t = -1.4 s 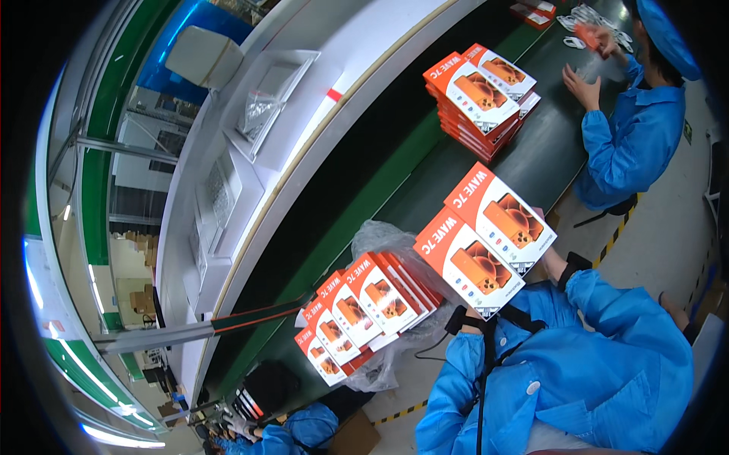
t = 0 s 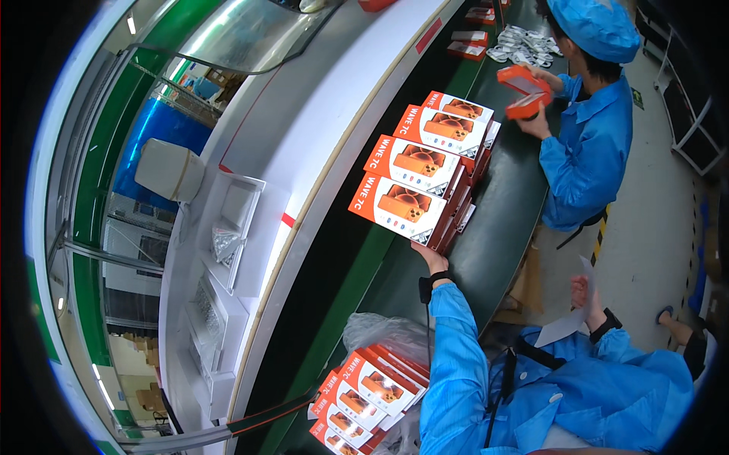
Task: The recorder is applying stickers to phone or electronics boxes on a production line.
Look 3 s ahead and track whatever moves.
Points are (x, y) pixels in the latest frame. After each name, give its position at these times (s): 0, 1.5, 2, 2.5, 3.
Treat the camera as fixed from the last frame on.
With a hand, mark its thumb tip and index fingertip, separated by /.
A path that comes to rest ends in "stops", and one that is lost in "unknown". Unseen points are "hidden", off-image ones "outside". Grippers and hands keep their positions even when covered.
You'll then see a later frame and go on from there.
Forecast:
white sheet of black triangular stickers: (568, 317) (517, 318) (477, 343) (397, 443) outside
left hand: (414, 243)/(417, 233) (516, 347)/(513, 336) (483, 363)/(474, 354) (413, 444)/(402, 442) outside
right hand: (585, 276)/(573, 284) (529, 297)/(513, 304) (511, 343)/(506, 342) (426, 428)/(423, 425) (409, 453)/(400, 452)

